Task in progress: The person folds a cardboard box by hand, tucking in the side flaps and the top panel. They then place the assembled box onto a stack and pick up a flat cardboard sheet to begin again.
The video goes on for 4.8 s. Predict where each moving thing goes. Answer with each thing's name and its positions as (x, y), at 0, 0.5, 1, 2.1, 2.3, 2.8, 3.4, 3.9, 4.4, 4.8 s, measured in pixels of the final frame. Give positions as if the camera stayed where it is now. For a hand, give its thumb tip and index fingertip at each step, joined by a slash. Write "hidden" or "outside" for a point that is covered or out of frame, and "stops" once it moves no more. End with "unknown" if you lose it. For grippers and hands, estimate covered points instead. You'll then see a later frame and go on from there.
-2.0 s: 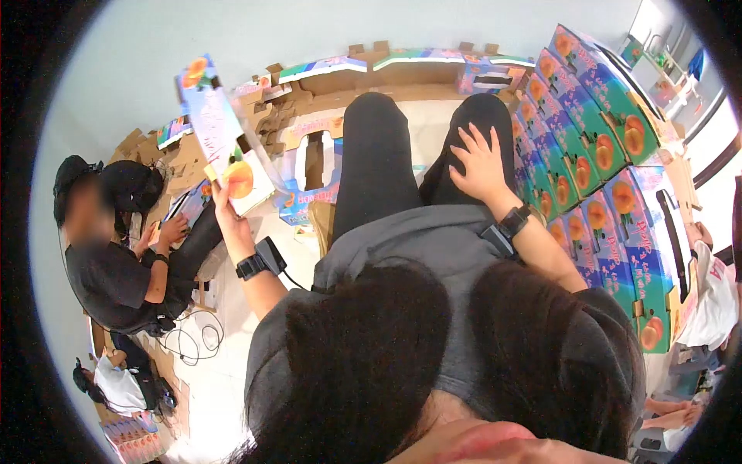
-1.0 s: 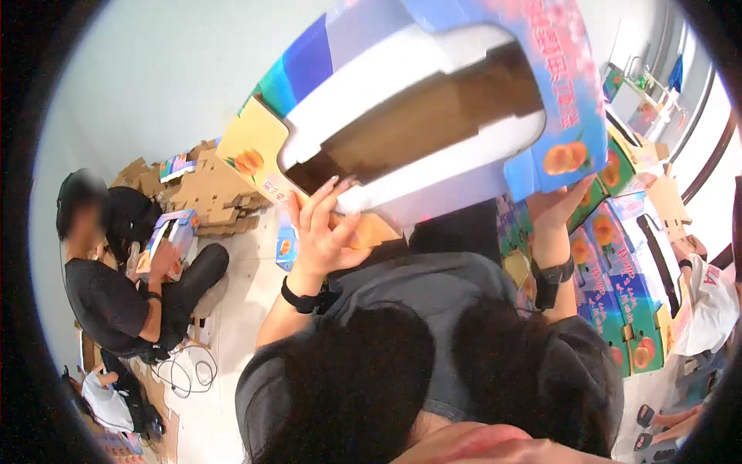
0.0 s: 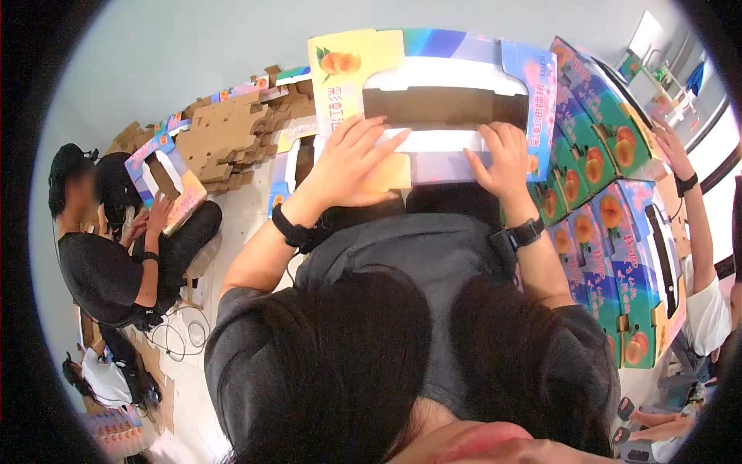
colorful peach-print cardboard box: (435, 110) (439, 107) (445, 125) (446, 140) (445, 142) (450, 134) (451, 111) (445, 99) (455, 119) (449, 127)
left hand: (393, 194)/(407, 134) (439, 156)/(434, 120) (437, 171)/(436, 149) (404, 162)/(389, 123) (407, 158)/(389, 126) (381, 239)/(369, 227) (429, 157)/(423, 137) (429, 126)/(422, 122) (435, 167)/(425, 147) (436, 196)/(432, 158)
right hand: (466, 151)/(480, 130) (469, 147)/(483, 126) (539, 132)/(547, 111) (551, 179)/(579, 143) (546, 179)/(575, 145) (550, 162)/(579, 138) (531, 95)/(552, 82) (473, 149)/(489, 122) (562, 122)/(583, 106) (572, 122)/(571, 112)

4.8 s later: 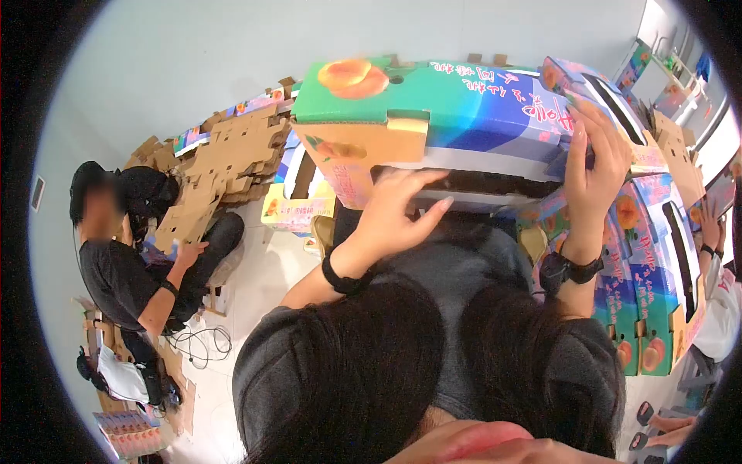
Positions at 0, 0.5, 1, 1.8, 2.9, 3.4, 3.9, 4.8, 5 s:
colorful peach-print cardboard box: (452, 137) (449, 145) (444, 148) (447, 144) (445, 110) (441, 105) (457, 124) (450, 154) (455, 155)
left hand: (443, 207)/(438, 169) (404, 172)/(440, 142) (379, 184)/(413, 138) (398, 160)/(442, 144) (443, 126)/(434, 123) (443, 112)/(430, 116) (456, 180)/(453, 152) (372, 221)/(311, 130) (379, 241)/(309, 132)
right hand: (576, 123)/(575, 113) (580, 126)/(576, 116) (587, 157)/(578, 133) (581, 134)/(572, 116) (487, 140)/(497, 115) (472, 128)/(489, 120) (483, 172)/(504, 156) (547, 177)/(532, 157) (582, 189)/(535, 166)

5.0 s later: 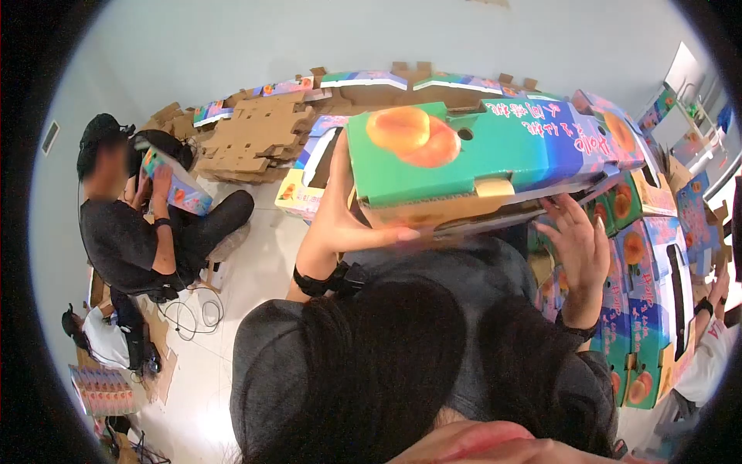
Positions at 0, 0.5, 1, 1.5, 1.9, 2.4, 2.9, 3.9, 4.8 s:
colorful peach-print cardboard box: (493, 168) (510, 180) (505, 184) (521, 190) (535, 169) (654, 138) (635, 98) (633, 135) (620, 140)
colorful peach-print cardboard box: (310, 168) (310, 168) (310, 168) (310, 168) (310, 168) (310, 168) (310, 168) (310, 168) (327, 165)
left hand: (410, 238)/(358, 121) (408, 226)/(362, 124) (407, 226)/(359, 124) (424, 246)/(404, 155) (454, 238)/(426, 194) (412, 236)/(324, 163) (383, 209)/(340, 168) (370, 174)/(352, 156) (335, 178)/(319, 168)
right hand: (600, 219)/(559, 191) (532, 220)/(512, 190) (499, 240)/(473, 211) (551, 236)/(511, 186) (539, 221)/(523, 178) (658, 176)/(656, 144) (649, 136)/(654, 103) (591, 94)/(598, 87) (457, 195)/(489, 208)

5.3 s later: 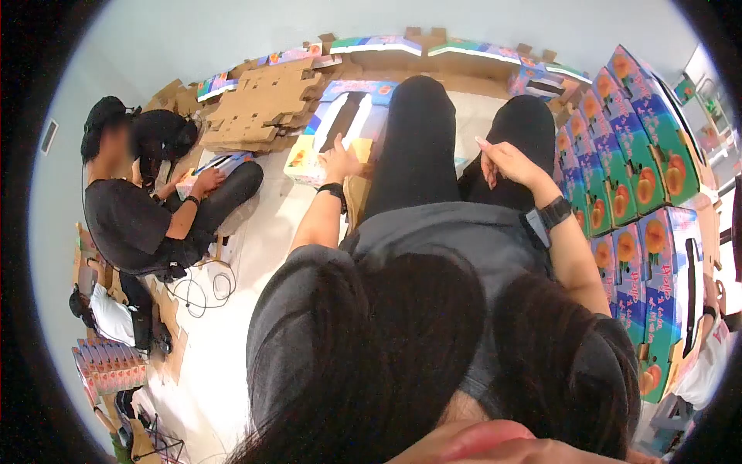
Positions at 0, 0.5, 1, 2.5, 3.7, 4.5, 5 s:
colorful peach-print cardboard box: (339, 128) (312, 88) (439, 39) (483, 86) (508, 120) (509, 125) (498, 152)
left hand: (358, 156)/(336, 135) (322, 131)/(288, 114) (412, 131)/(377, 99) (467, 125)/(456, 113) (425, 122)/(388, 64) (376, 171)/(280, 74) (373, 186)/(357, 115)
right hand: (479, 140)/(488, 175) (479, 140)/(485, 162) (514, 151)/(525, 149) (526, 124)/(534, 93) (586, 158)/(635, 136) (585, 199)/(642, 166) (612, 221)/(664, 171)

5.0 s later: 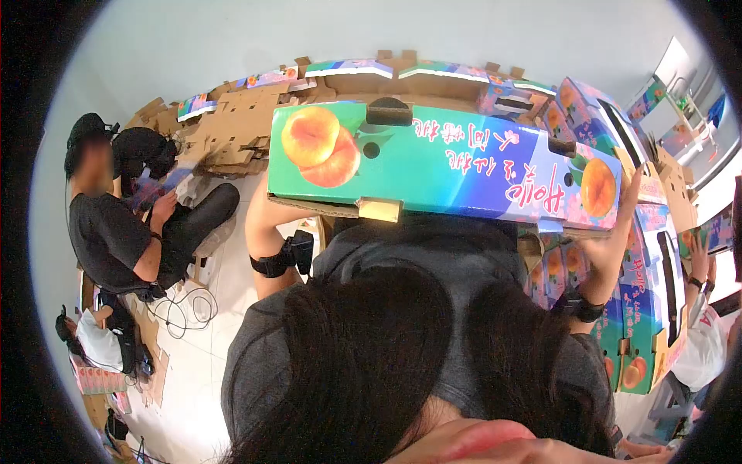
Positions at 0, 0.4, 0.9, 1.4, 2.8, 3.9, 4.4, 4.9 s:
colorful peach-print cardboard box: (446, 165) (446, 183) (446, 131) (459, 122) (451, 140) (460, 138) (455, 187) (453, 192)
left hand: (336, 203)/(320, 138) (338, 205)/(337, 167) (348, 182)/(347, 170) (361, 165)/(351, 146) (363, 215)/(356, 167) (361, 188)/(263, 87) (378, 220)/(401, 114) (376, 217)/(404, 133)
right hand: (567, 220)/(619, 166) (547, 233)/(555, 209) (531, 203)/(531, 194) (546, 202)/(549, 196) (569, 203)/(549, 201) (574, 208)/(641, 169) (567, 245)/(606, 169) (559, 242)/(601, 166)

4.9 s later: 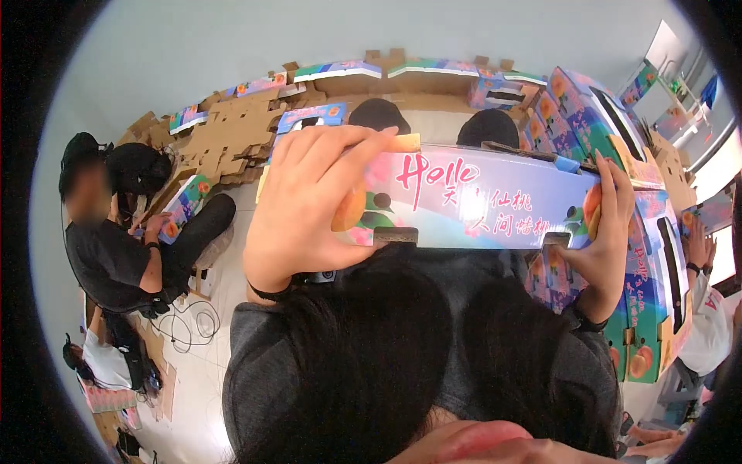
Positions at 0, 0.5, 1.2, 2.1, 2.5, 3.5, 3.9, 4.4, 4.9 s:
colorful peach-print cardboard box: (446, 195) (449, 197) (459, 137) (449, 135) (448, 132) (446, 133) (444, 133) (456, 143) (458, 137)
left hand: (369, 226)/(392, 139) (369, 233)/(387, 151) (375, 188)/(397, 135) (383, 191)/(393, 152) (385, 191)/(392, 155) (339, 167)/(336, 159) (338, 181)/(334, 170) (356, 208)/(344, 168) (341, 215)/(334, 155)
right hand: (559, 237)/(598, 158) (560, 238)/(597, 160) (557, 194)/(596, 158) (527, 200)/(523, 162) (522, 204)/(514, 167) (547, 187)/(531, 178) (541, 195)/(561, 165) (487, 221)/(474, 148) (498, 208)/(481, 156)

